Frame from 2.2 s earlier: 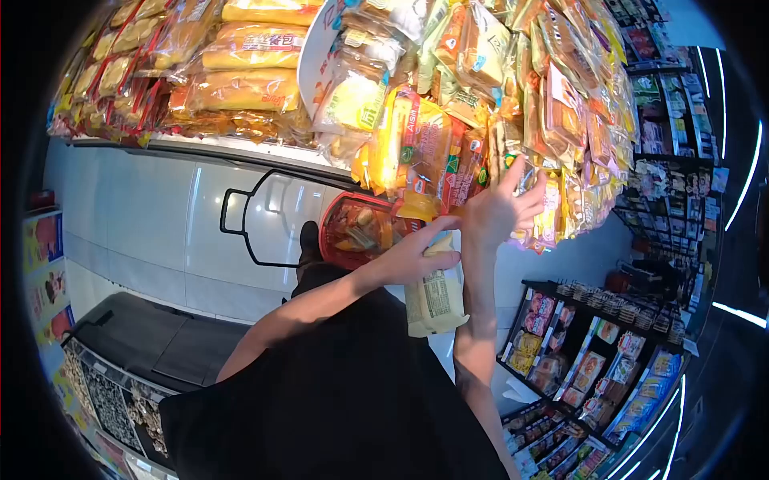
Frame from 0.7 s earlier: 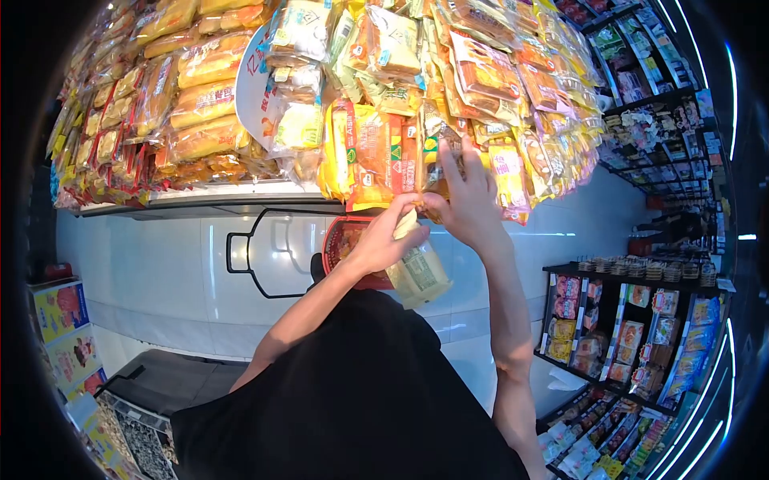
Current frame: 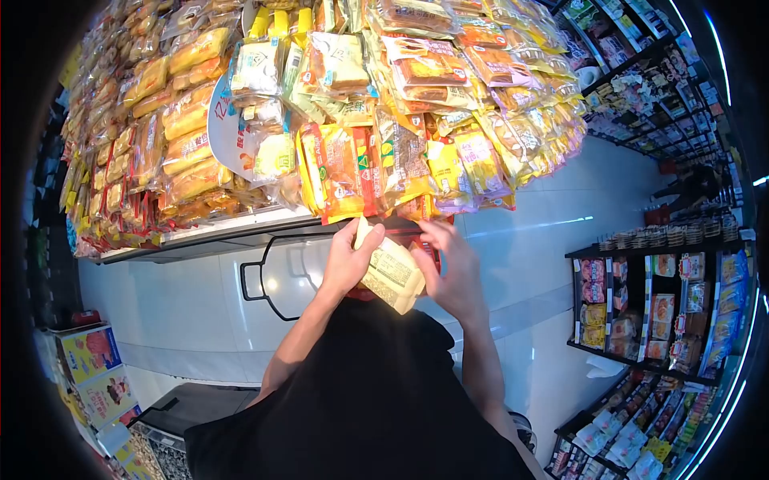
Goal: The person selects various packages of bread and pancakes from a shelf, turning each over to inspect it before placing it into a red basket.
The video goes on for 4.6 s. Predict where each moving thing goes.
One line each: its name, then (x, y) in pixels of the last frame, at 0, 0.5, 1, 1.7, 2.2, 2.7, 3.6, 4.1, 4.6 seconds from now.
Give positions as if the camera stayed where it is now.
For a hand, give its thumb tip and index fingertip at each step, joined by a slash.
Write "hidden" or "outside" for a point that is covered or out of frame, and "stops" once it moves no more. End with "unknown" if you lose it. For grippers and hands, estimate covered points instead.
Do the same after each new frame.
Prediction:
pale green snack packet: (389, 271) (400, 267) (379, 271) (408, 278) (375, 271) (377, 272) hidden hidden hidden
left hand: (381, 229)/(379, 235) (380, 230)/(384, 237) (352, 254)/(352, 248) (278, 371)/(275, 376) (278, 380)/(278, 380) (271, 368)/(273, 369) (228, 315)/(223, 300) (169, 291)/(181, 284) (147, 293)/(155, 284)
right hand: (420, 251)/(428, 223) (407, 269)/(420, 235) (393, 286)/(393, 265) (407, 285)/(414, 280) (371, 272)/(371, 273) (387, 297)/(387, 298) (304, 282)/(301, 275) (186, 298)/(186, 250) (160, 297)/(150, 257)

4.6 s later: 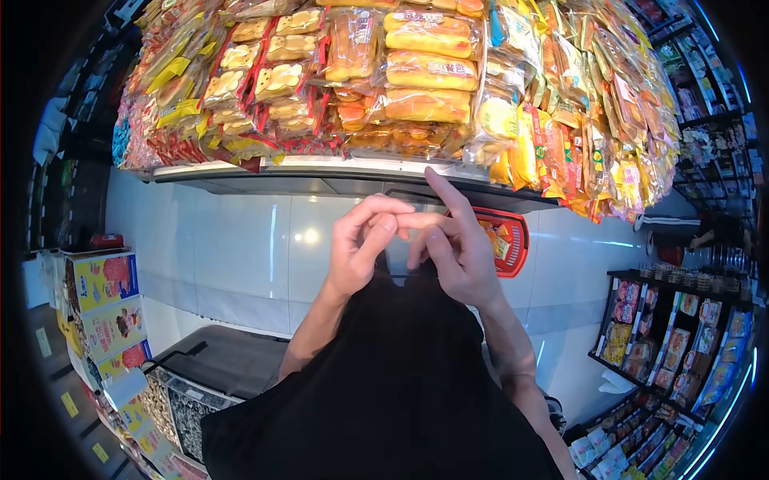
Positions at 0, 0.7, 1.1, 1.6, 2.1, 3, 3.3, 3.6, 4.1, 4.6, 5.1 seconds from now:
brown and yellow pancake packet: (598, 168) (598, 168) (598, 168) (597, 160) (577, 226) (488, 242) (497, 239) (491, 232) hidden hidden hidden
red shopping basket with black handle: (496, 242) (496, 242) (496, 242) (496, 242) (496, 242) (496, 242) (496, 242) (496, 242) (482, 240) stops
left hand: (393, 220)/(408, 210) (453, 229)/(455, 213) (535, 236)/(536, 228) (555, 239)/(554, 233) (570, 201)/(575, 188) (388, 330)/(380, 332) (379, 349)/(374, 353) (386, 297)/(382, 297) (362, 242)/(345, 238) (367, 226)/(365, 232) (397, 226)/(395, 239)
right hand: (434, 231)/(438, 173) (486, 235)/(479, 184) (587, 218)/(580, 206) (595, 194)/(607, 164) (604, 268)/(611, 248) (503, 241)/(502, 245) (500, 248)/(499, 242) (491, 254)/(487, 253) (510, 285)/(509, 282) (485, 303)/(483, 302) (461, 304)/(458, 301)

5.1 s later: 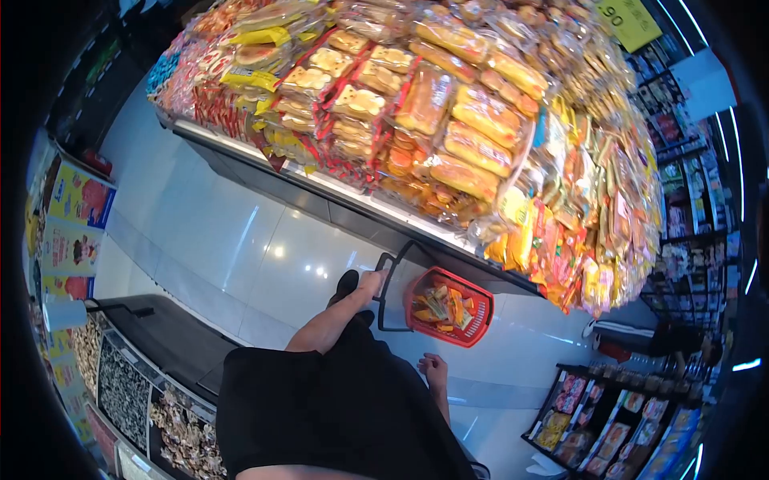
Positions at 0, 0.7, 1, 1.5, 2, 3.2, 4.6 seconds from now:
red shopping basket with black handle: (448, 307) (414, 298) (397, 291) (379, 281) (384, 285) (401, 297) (401, 284)
left hand: (389, 270)/(385, 281) (379, 268)/(378, 278) (358, 260)/(358, 271) (366, 267)/(355, 273) (378, 275)/(364, 278) (458, 250)/(455, 241) (302, 268)/(301, 266)
right hand: (426, 357)/(423, 354) (419, 376)/(416, 375) (418, 369)/(416, 368) (411, 353)/(408, 354) (414, 369)/(412, 368) (409, 381)/(407, 380) (437, 306)/(434, 303)

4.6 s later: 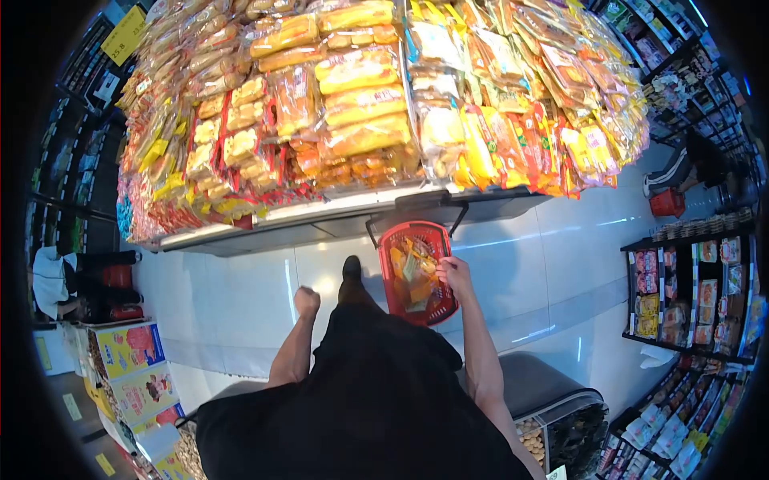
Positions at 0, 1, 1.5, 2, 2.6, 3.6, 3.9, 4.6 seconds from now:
clear pack of long yellow bread rolls: (285, 32) (285, 32) (285, 32) (272, 38) (274, 52) (271, 150) (309, 152) (296, 156)
left hand: (311, 294)/(311, 292) (290, 263)/(289, 270) (280, 271)/(282, 278) (270, 274)/(272, 276) (238, 219)/(243, 225) (210, 132)/(230, 116) (249, 154)/(263, 136) (228, 163)/(272, 164)
right hand: (444, 261)/(440, 260) (395, 145)/(398, 134) (319, 30)/(317, 10) (267, 31)/(271, 14) (293, 58)/(273, 28) (308, 157)/(317, 146) (361, 138)/(359, 141) (338, 101)/(341, 113)

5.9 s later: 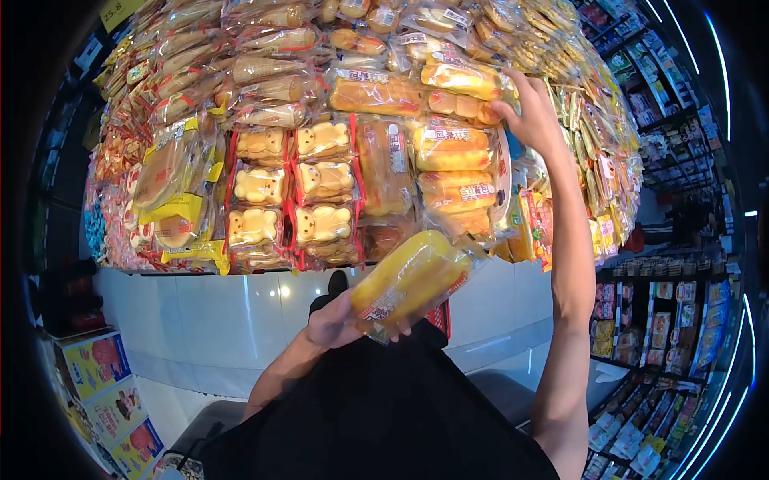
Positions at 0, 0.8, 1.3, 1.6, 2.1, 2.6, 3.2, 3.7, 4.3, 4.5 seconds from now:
clear pack of long yellow bread rolls: (408, 282) (406, 297) (440, 325) (455, 330) (439, 329) (429, 322) (425, 325) (418, 327) stops
second clear pack of long yellow bread rolls: (463, 78) (573, 137) (525, 323) (493, 348) (460, 342) (452, 331) (449, 335) hidden hidden hidden
left hand: (344, 298)/(402, 280) (343, 306)/(401, 281) (425, 309)/(453, 321) (421, 301)/(427, 308) (297, 386)/(296, 383) (320, 390)/(315, 386) (325, 379)/(321, 375) (327, 375)/(324, 373) (327, 357)/(326, 357) (337, 343)/(336, 344)
right hand: (500, 96)/(512, 73) (638, 159)/(657, 145) (507, 344)/(521, 334) (489, 344)/(499, 350) (459, 339)/(458, 343) (445, 323)/(444, 325) (439, 336)/(435, 337) (420, 357)/(420, 360) (451, 361)/(447, 359) (466, 319)/(462, 318)

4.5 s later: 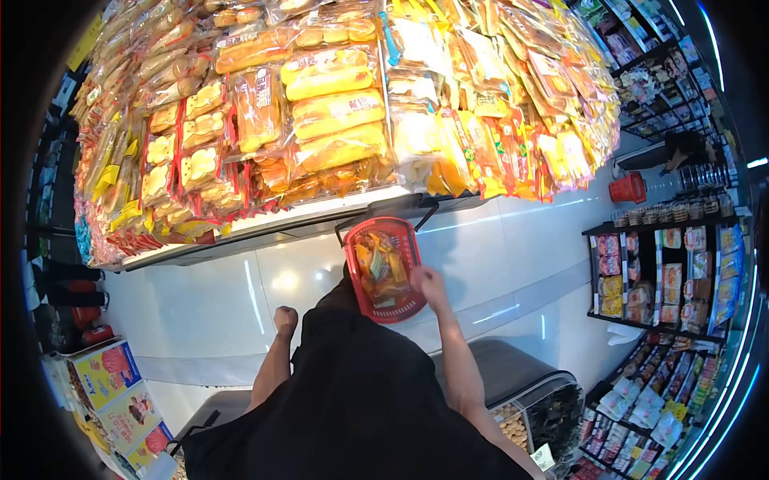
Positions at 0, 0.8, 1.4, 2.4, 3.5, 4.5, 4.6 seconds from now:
blue and white toast packet: (481, 60) (479, 61) (461, 71) (405, 223) (391, 218) (404, 232) (412, 227)
left hand: (291, 310)/(292, 311) (310, 269)/(311, 275) (363, 225)/(375, 222) (411, 204)/(396, 175) (379, 231)/(401, 196) (368, 224)/(424, 193) (378, 217)/(423, 190)
right hand: (418, 271)/(413, 271) (440, 66)/(446, 46) (504, 81)/(499, 72) (442, 258)/(444, 205) (445, 269)/(434, 255) (441, 292)/(433, 265) (443, 298)/(438, 250)

